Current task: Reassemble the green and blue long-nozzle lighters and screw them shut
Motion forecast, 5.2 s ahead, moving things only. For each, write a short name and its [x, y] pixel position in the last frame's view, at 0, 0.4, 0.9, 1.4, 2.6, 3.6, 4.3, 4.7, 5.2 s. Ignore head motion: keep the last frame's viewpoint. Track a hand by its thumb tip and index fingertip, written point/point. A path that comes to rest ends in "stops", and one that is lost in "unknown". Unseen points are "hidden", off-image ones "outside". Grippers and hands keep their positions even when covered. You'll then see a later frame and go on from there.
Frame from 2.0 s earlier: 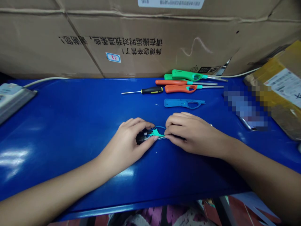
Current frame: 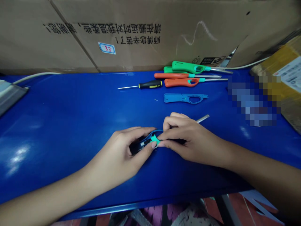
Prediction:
blue long-nozzle lighter body: [151, 140] [152, 142] [154, 143] [154, 144] [156, 143] [157, 147] [157, 139] [156, 136] [157, 132]
teal lighter trigger: [155, 140] [155, 142] [159, 141] [164, 140] [166, 118] [166, 118] [166, 118] [168, 117] [166, 131]
left hand: [157, 144]/[161, 131] [157, 146]/[163, 133] [151, 138]/[164, 134] [150, 141]/[163, 134] [156, 146]/[166, 131] [156, 155]/[168, 134] [151, 148]/[162, 134] [149, 145]/[162, 129] [150, 139]/[161, 127]
right hand: [159, 143]/[161, 148] [159, 147]/[161, 150] [163, 147]/[165, 148] [169, 138]/[171, 143] [161, 143]/[164, 143] [166, 141]/[167, 148] [170, 121]/[165, 110] [173, 122]/[171, 116] [171, 134]/[168, 128]

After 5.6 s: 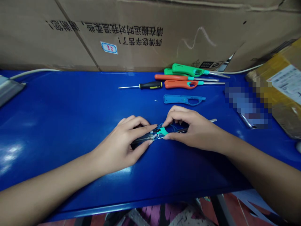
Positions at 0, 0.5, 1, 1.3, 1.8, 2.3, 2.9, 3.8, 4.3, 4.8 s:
teal lighter trigger: [163, 131] [163, 131] [163, 130] [162, 129] [163, 130] [162, 130] [161, 132] [160, 135] [160, 138] [157, 136]
left hand: [150, 140]/[160, 128] [150, 139]/[159, 128] [147, 141]/[160, 135] [148, 142]/[160, 132] [158, 140]/[157, 136] [155, 140]/[158, 135] [157, 140]/[155, 137] [155, 144]/[157, 140] [152, 152]/[160, 143] [150, 150]/[160, 139]
right hand: [166, 136]/[164, 129] [171, 132]/[170, 131] [172, 130]/[174, 133] [170, 130]/[174, 133] [170, 132]/[174, 136] [171, 133]/[174, 138] [172, 134]/[173, 139] [169, 139]/[170, 143] [167, 139]/[167, 142] [176, 132]/[176, 130]

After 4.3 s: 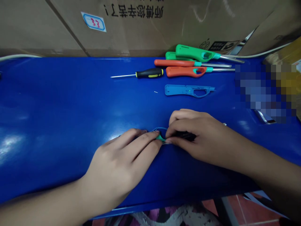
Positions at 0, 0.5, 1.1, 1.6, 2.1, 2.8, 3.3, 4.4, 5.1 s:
blue long-nozzle lighter body: [159, 135] [159, 134] [153, 124] [153, 122] [157, 123] [154, 128] [153, 126] [156, 124] [155, 124]
teal lighter trigger: [160, 138] [157, 135] [151, 125] [150, 124] [155, 125] [156, 128] [155, 126] stops
left hand: [151, 153]/[161, 142] [149, 150]/[160, 138] [147, 136]/[152, 129] [146, 133]/[151, 126] [149, 133]/[157, 126] [154, 131]/[158, 120] [149, 128]/[157, 120] [152, 127]/[164, 116] [154, 129]/[168, 119]
right hand: [169, 137]/[168, 141] [179, 129]/[179, 127] [185, 122]/[179, 129] [181, 122]/[179, 128] [165, 125]/[169, 120] [168, 128]/[169, 119] stops

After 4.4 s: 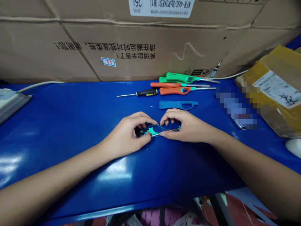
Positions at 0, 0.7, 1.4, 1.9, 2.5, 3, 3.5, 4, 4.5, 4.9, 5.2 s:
blue long-nozzle lighter body: [152, 131] [152, 132] [152, 133] [153, 132] [150, 140] [150, 140] [144, 139] [145, 137] stops
blue lighter casing half: [177, 105] [177, 105] [177, 105] [177, 105] [174, 107] [147, 119] [146, 133] stops
left hand: [150, 134]/[159, 125] [151, 136]/[162, 127] [151, 137]/[161, 128] [152, 136]/[162, 126] [149, 129]/[147, 107] [142, 123]/[139, 108] [139, 144]/[142, 130] [135, 144]/[139, 134] [135, 143]/[139, 134] [135, 142]/[137, 134] [135, 142]/[137, 133]
right hand: [162, 133]/[162, 128] [163, 134]/[161, 127] [172, 125]/[173, 123] [170, 119]/[172, 117] [170, 110]/[172, 110] [159, 125]/[153, 110] [159, 137]/[152, 126] [154, 141]/[148, 128] [154, 144]/[148, 129] [155, 140]/[148, 130] [154, 140]/[148, 128]

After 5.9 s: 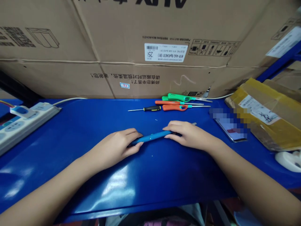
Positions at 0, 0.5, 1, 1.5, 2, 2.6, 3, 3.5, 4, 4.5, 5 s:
blue long-nozzle lighter body: [153, 137] [155, 135] [155, 131] [155, 132] [155, 130] [149, 130] [142, 126] [147, 134] [148, 135] [148, 134] [141, 127]
teal lighter trigger: hidden hidden hidden [158, 134] [159, 131] [153, 132] [146, 127] [151, 135] [152, 135] [153, 135] [145, 130]
blue lighter casing half: [152, 137] [154, 136] [154, 131] [153, 133] [154, 130] [147, 129] [141, 126] [146, 134] [147, 135] [147, 134] [139, 126]
left hand: [143, 144]/[145, 139] [143, 139]/[141, 138] [140, 136]/[139, 132] [143, 137]/[142, 134] [143, 128]/[139, 132] [142, 127]/[137, 132] [136, 122]/[131, 125] [145, 132]/[140, 139] [148, 132]/[141, 144] [147, 132]/[140, 143] [137, 122]/[138, 130]
right hand: [166, 137]/[160, 131] [166, 134]/[166, 133] [171, 130]/[170, 129] [175, 128]/[173, 130] [169, 134]/[168, 130] [167, 135]/[167, 134] [170, 126]/[174, 134] [168, 133]/[169, 135] [168, 131]/[164, 132] [169, 132]/[166, 133] [158, 140]/[162, 142]

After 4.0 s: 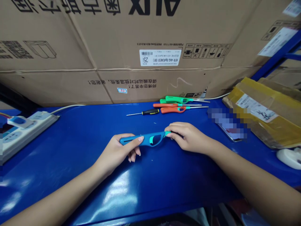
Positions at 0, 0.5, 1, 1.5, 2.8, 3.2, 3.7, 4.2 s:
blue long-nozzle lighter body: [148, 139] [147, 139] [140, 132] [137, 132] [158, 153] stops
teal lighter trigger: [151, 139] [152, 139] [143, 135] [139, 135] hidden [155, 149] stops
blue lighter casing half: [146, 139] [146, 139] [138, 131] [135, 129] [164, 153] [162, 151] stops
black and yellow screwdriver: [145, 112] [145, 112] [145, 112] [145, 112] [145, 112] [174, 109] [178, 110] [170, 110]
left hand: [147, 137]/[140, 149] [146, 137]/[139, 148] [135, 127]/[137, 136] [138, 128]/[140, 132] [167, 152]/[167, 150] [153, 128]/[157, 124] [159, 119]/[159, 114] [152, 130]/[153, 125]
right hand: [167, 135]/[164, 136] [168, 135]/[165, 136] [157, 144]/[161, 146] [152, 145]/[157, 147] [150, 113]/[150, 112] [174, 109]/[171, 114] [178, 109]/[176, 115] [177, 111]/[177, 116]

